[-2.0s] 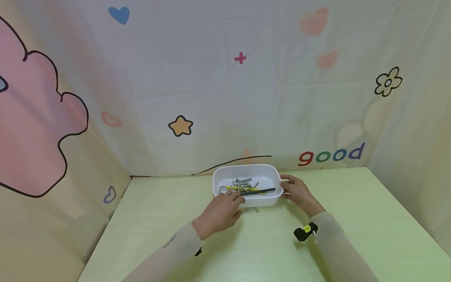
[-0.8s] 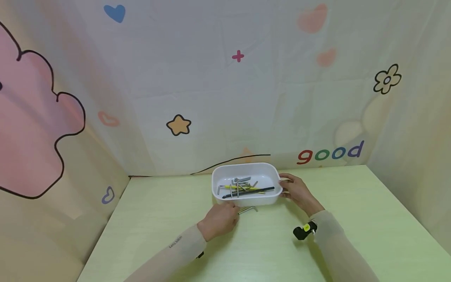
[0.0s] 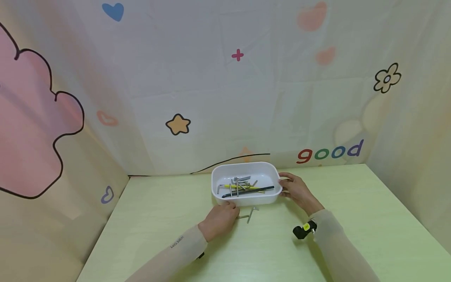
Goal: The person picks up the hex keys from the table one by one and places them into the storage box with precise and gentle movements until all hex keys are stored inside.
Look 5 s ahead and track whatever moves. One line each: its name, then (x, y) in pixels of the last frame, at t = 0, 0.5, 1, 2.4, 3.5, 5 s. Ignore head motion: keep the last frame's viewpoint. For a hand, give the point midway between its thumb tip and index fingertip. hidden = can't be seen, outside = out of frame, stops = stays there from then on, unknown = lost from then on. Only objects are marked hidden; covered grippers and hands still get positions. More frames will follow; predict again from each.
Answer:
silver hex key: (243, 217) (244, 223) (245, 224) (240, 196) (243, 173) (243, 175)
left hand: (237, 211) (236, 213) (236, 214) (233, 192) (237, 172) (238, 173)

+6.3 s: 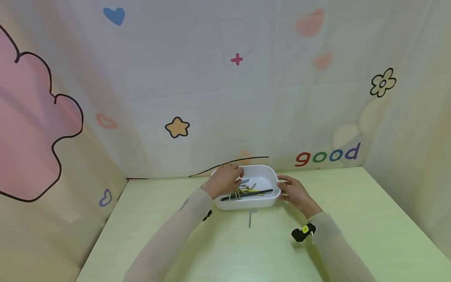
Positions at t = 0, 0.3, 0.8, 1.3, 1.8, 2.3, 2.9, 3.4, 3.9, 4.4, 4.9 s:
silver hex key: (250, 219) (250, 219) (250, 219) (250, 219) (250, 219) (253, 213) (254, 212) (257, 219) (257, 225) (258, 227) (256, 214)
left hand: (243, 176) (244, 182) (243, 195) (247, 213) (250, 220) (250, 218) (250, 215) (251, 213) (251, 215) (250, 216) (247, 205)

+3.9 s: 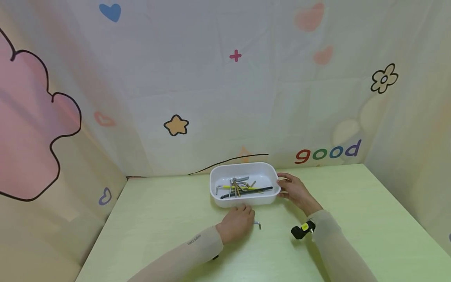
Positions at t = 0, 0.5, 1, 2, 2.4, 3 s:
silver hex key: (256, 223) (257, 225) (255, 212) (244, 179) (243, 177) (246, 175)
left hand: (250, 213) (250, 214) (247, 203) (237, 179) (236, 175) (242, 172)

